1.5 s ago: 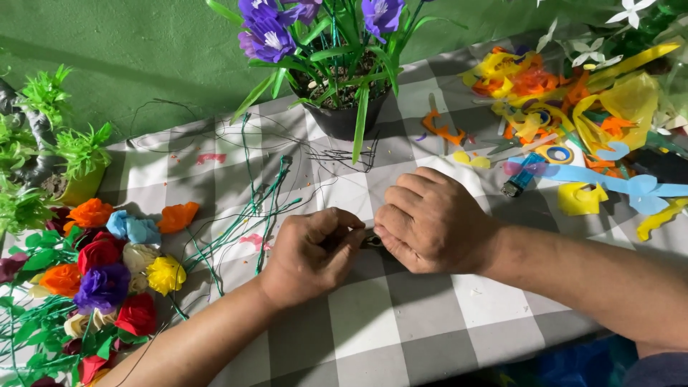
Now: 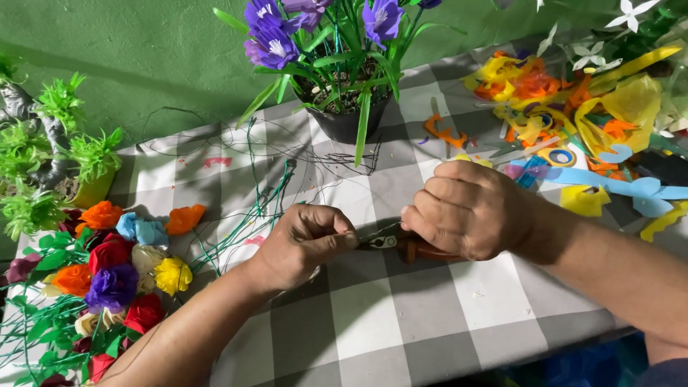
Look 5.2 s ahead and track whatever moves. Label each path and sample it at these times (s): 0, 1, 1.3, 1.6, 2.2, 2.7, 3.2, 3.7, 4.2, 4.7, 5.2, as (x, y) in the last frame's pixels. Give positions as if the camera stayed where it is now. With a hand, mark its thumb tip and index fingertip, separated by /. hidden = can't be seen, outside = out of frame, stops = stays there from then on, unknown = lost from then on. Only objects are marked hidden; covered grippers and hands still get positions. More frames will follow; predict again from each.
long thin black wire: (362, 234) (353, 222) (354, 222) (353, 221) (355, 221) (360, 220) (359, 218) (356, 219) (355, 209) (353, 205) (333, 192)
left hand: (353, 238)/(356, 247) (344, 227)/(345, 231) (346, 226)/(346, 229) (345, 232)/(339, 238) (344, 225)/(345, 230) (347, 222)/(353, 227) (347, 222)/(350, 223) (348, 224)/(346, 226) (344, 215)/(347, 216) (342, 216)/(345, 211) (326, 197)/(325, 208)
right hand: (405, 213)/(408, 217) (386, 215)/(394, 203) (398, 209)/(412, 220) (398, 208)/(414, 223) (394, 213)/(411, 204) (407, 197)/(423, 210) (410, 197)/(415, 213) (406, 207)/(419, 204) (409, 195)/(423, 208) (412, 177)/(415, 191) (442, 253)/(430, 233)

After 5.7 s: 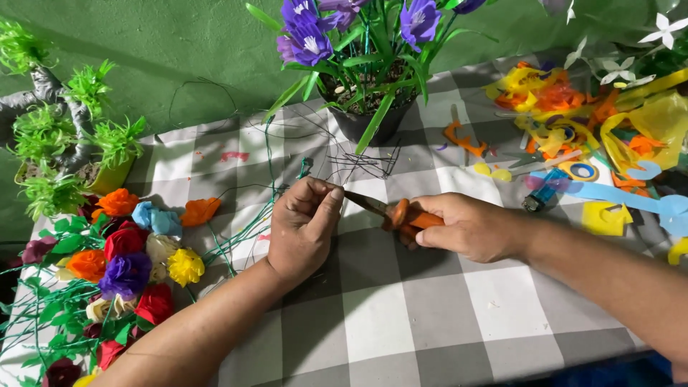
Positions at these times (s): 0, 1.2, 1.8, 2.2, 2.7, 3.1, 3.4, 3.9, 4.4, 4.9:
long thin black wire: (343, 187) (343, 186) (364, 207) (365, 209) (370, 212) (373, 216) (377, 227) (375, 224) (373, 220) (366, 213)
short twisted black wire piece: hidden hidden hidden hidden hidden hidden (395, 192) (409, 183) (406, 178) (404, 183)
left hand: (338, 190)/(341, 195) (333, 191)/(337, 198) (361, 210)/(361, 220) (362, 212)/(362, 223) (367, 217)/(367, 226) (374, 218)/(375, 228) (378, 237)/(369, 258) (371, 241)/(376, 239) (362, 228)/(370, 235) (355, 219)/(361, 229)
right hand: (419, 236)/(395, 236) (422, 230)/(400, 223) (406, 236)/(392, 214) (406, 233)/(385, 204) (404, 256)/(383, 216) (406, 246)/(393, 225) (428, 230)/(405, 202) (417, 234)/(403, 213) stops

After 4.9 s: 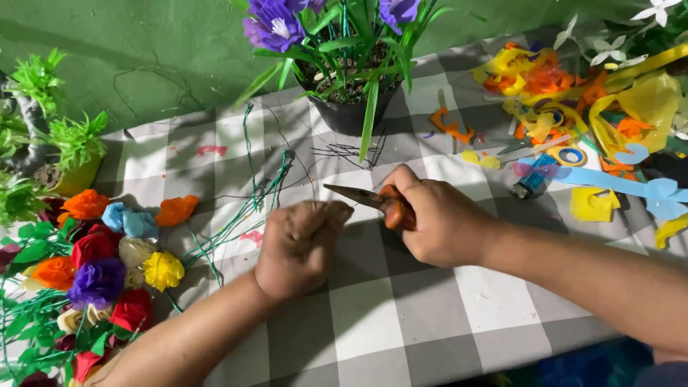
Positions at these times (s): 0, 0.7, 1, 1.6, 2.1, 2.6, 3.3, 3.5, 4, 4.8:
orange-handled needle-nose pliers: (393, 207) (384, 197) (412, 188) (416, 174) (451, 156) (448, 173) stops
long thin black wire: (349, 207) (393, 285) (335, 192) (332, 192) (353, 201) (374, 216) (376, 225) (380, 237) (363, 215) (373, 226)
short twisted black wire piece: (384, 181) (385, 153) (391, 159) (372, 159) stops
left hand: (338, 215)/(344, 224) (379, 294)/(386, 289) (331, 200)/(337, 205) (325, 197)/(340, 194) (314, 237)/(341, 197) (332, 254)/(360, 211) (372, 239)/(367, 242) (382, 249)/(374, 250) (357, 216)/(358, 217) (370, 229)/(364, 232)
right hand: (399, 224)/(390, 201) (397, 216)/(386, 196) (417, 206)/(408, 184) (420, 196)/(422, 187) (455, 175)/(463, 158) (391, 204)/(384, 204) (403, 190)/(400, 185) (390, 220)/(382, 219) (394, 244)/(378, 241) (378, 236)/(375, 230)

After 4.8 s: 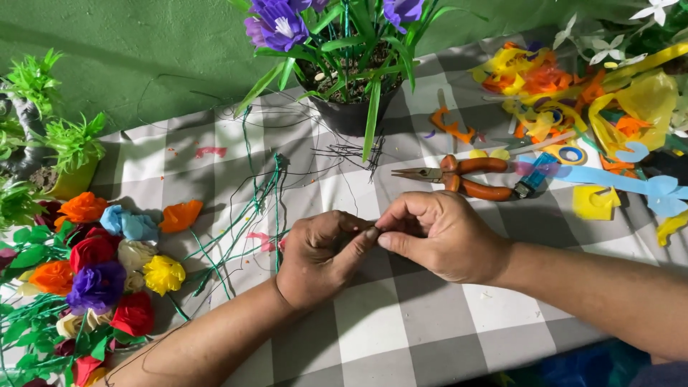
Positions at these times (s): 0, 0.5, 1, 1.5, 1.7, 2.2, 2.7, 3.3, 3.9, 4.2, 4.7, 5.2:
long thin black wire: (376, 228) (381, 240) (376, 232) (380, 230) (378, 225) (385, 236) (375, 219) (368, 212) (288, 157) (300, 161) (314, 170) (334, 194)
left hand: (373, 230)/(368, 234) (378, 246)/(374, 254) (376, 236)/(373, 246) (377, 239)/(376, 249) (372, 234)/(372, 242) (380, 244)/(383, 245) (368, 214)/(374, 219) (361, 214)/(360, 217) (280, 159)/(283, 170) (296, 163)/(295, 174) (311, 175)/(310, 180) (329, 195)/(324, 200)
right hand: (381, 238)/(379, 231) (383, 232)/(385, 245) (382, 224)/(385, 233) (393, 228)/(395, 234) (392, 218)/(401, 227) (418, 212)/(398, 225) (415, 212)/(402, 222) (408, 199)/(402, 206) (428, 154)/(433, 142) (424, 178)/(428, 163) (387, 171)/(376, 174) (380, 169)/(382, 171)

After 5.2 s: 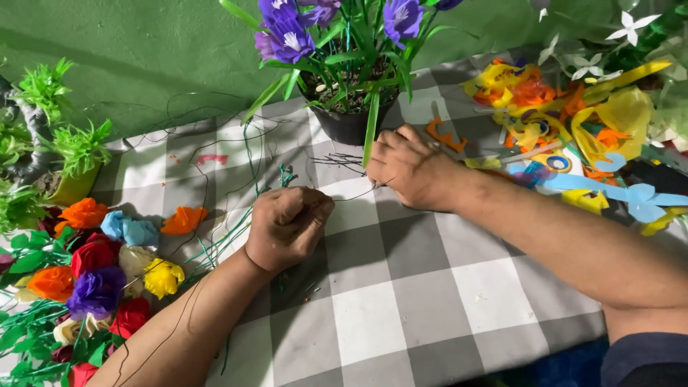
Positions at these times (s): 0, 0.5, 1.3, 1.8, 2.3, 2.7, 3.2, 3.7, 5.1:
long thin black wire: (337, 200) (346, 210) (356, 218) (352, 218) (349, 208) (355, 211) (347, 205) (346, 215) (354, 229)
short black wire piece: (360, 167) (371, 176) (357, 206) (362, 185) (361, 204) hidden hidden hidden hidden
left hand: (332, 201)/(327, 205) (339, 208)/(336, 212) (346, 218)/(344, 219) (347, 217)/(345, 217) (342, 211)/(342, 211) (349, 219)/(352, 215) (343, 211)/(347, 200) (351, 217)/(349, 218) (357, 232)/(358, 241)
right hand: (379, 177)/(381, 179) (387, 177)/(375, 177) (368, 207)/(359, 206) (373, 192)/(363, 189) (359, 206)/(360, 205) (364, 205)/(384, 216) (355, 203)/(358, 210) (346, 214)/(345, 218) (360, 213)/(359, 233)

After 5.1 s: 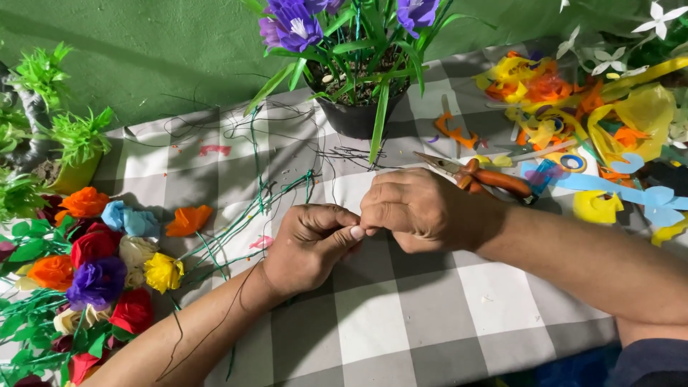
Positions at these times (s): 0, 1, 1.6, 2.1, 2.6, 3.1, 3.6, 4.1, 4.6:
long thin black wire: (360, 226) (357, 213) (363, 218) (360, 206) (363, 222) (365, 205) (359, 208) (363, 210) (358, 199)
left hand: (363, 229)/(363, 238) (354, 216)/(357, 228) (359, 221)/(363, 222) (351, 207)/(356, 213) (365, 227)/(360, 239) (353, 208)/(357, 208) (350, 206)/(353, 212) (360, 215)/(364, 213) (346, 200)/(350, 199)
right hand: (367, 209)/(365, 230) (358, 208)/(358, 211) (367, 218)/(377, 219) (368, 192)/(370, 193) (372, 226)/(371, 223) (368, 196)/(394, 205) (366, 213)/(367, 212) (376, 201)/(373, 206) (365, 207)/(380, 187)

